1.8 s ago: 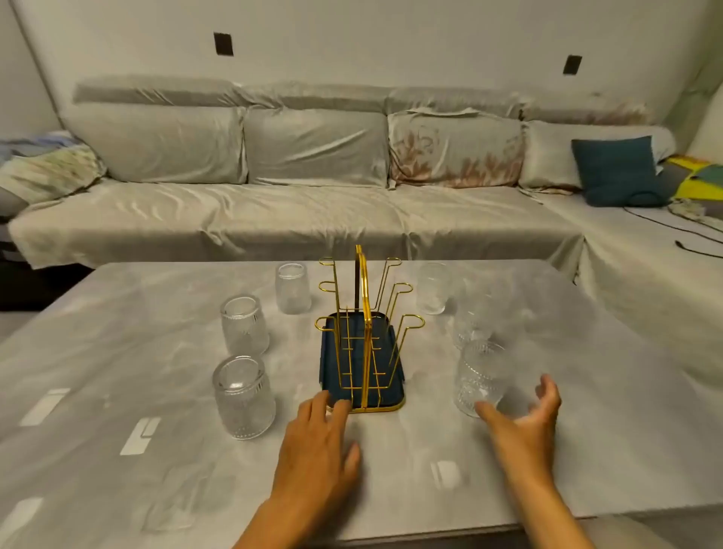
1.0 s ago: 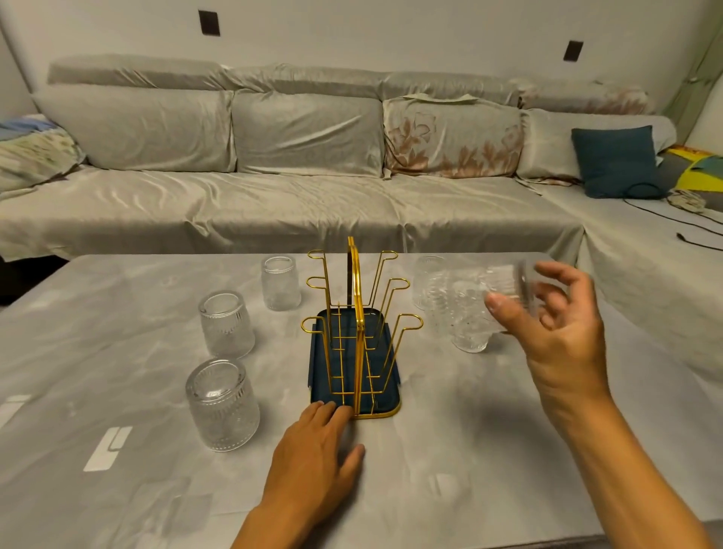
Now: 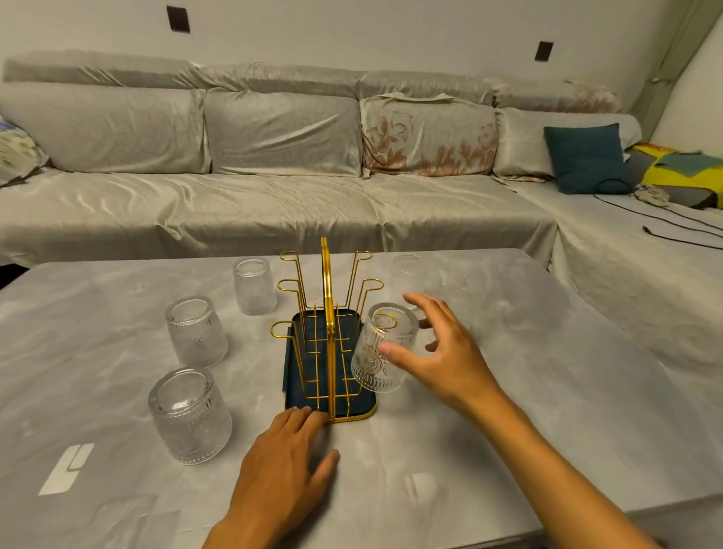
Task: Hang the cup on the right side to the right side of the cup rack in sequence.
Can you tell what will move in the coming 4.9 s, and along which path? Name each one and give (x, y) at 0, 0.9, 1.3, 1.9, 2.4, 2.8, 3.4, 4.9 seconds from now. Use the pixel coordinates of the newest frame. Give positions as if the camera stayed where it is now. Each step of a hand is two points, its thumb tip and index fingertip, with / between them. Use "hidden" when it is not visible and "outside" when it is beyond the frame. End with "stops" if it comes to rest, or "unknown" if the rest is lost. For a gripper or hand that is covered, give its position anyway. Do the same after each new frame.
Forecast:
clear ribbed glass cup: hidden (436, 281) (398, 251) (369, 289) (366, 300) stops
clear ribbed glass cup: (408, 276) (408, 276) (408, 276) (408, 276) (408, 276) (408, 276) (404, 272) (359, 252)
left hand: (344, 445)/(333, 404) (316, 403)/(309, 394) (308, 398)/(309, 387) (307, 391)/(309, 386) (307, 390)/(308, 385) (308, 390)/(310, 384) (313, 390)/(317, 392) (308, 384)/(311, 375)
right hand: (386, 340)/(402, 298) (434, 288)/(460, 264) (383, 246)/(401, 211) (360, 291)/(370, 252) (357, 301)/(368, 264) (431, 279)/(448, 269) (398, 284)/(419, 267) (355, 261)/(361, 228)

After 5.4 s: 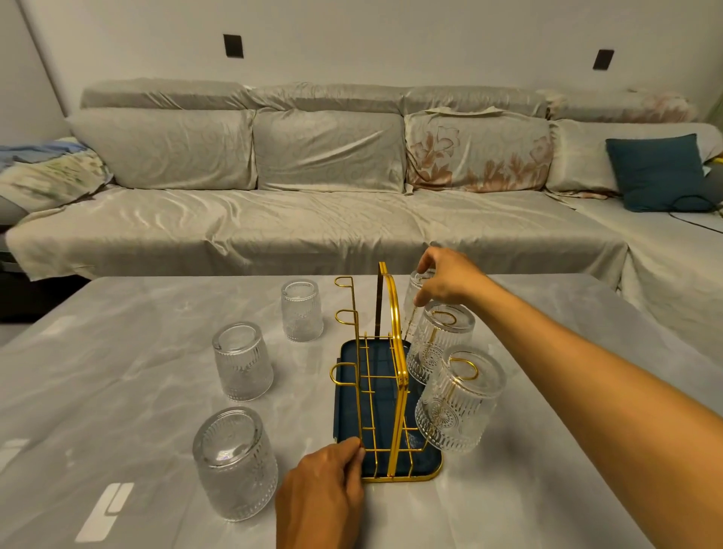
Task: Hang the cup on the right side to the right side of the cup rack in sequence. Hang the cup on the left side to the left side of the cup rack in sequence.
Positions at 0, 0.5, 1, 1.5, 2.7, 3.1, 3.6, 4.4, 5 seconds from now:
clear ribbed glass cup: (235, 463) (235, 463) (198, 431) (318, 356) (333, 402) stops
clear ribbed glass cup: (243, 360) (243, 360) (243, 360) (243, 360) (243, 360) (243, 360) (234, 339) (338, 318) (337, 331)
left hand: (365, 436)/(367, 433) (278, 416)/(234, 369) (255, 415)/(191, 407) (346, 367)/(295, 309) (309, 435)/(276, 339) (273, 381)/(203, 337) (269, 342)/(231, 329) (353, 347)/(344, 303) (319, 376)/(320, 326)
right hand: (412, 306)/(418, 274) (426, 337)/(420, 298) (388, 403)/(384, 344) (389, 408)/(382, 342) outside outside/(342, 541) outside/(373, 539) outside/(373, 486) outside/(370, 488)

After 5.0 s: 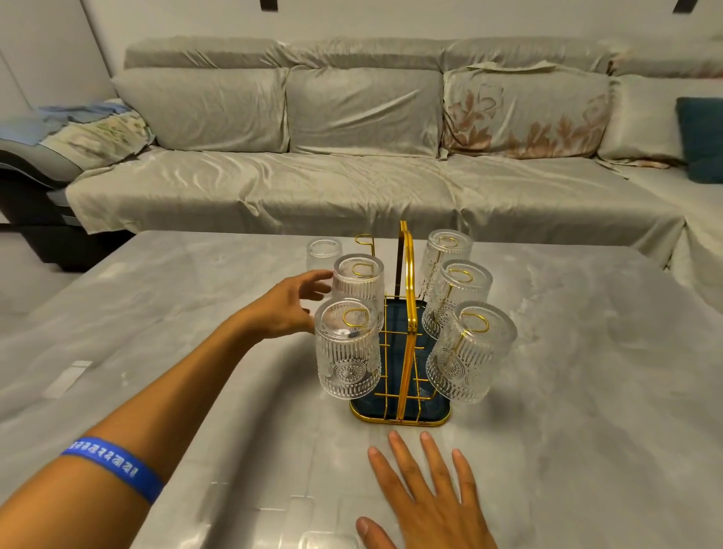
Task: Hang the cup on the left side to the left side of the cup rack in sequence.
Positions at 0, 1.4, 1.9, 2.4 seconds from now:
clear ribbed glass cup: (323, 256) (346, 196) (368, 231) (369, 240)
left hand: (338, 325)/(341, 280) (360, 209)/(337, 180) (374, 247)/(356, 236) (374, 256)/(361, 244)
right hand: (355, 522)/(379, 424) outside/(380, 462) (366, 532)/(380, 462) (369, 518)/(382, 458)

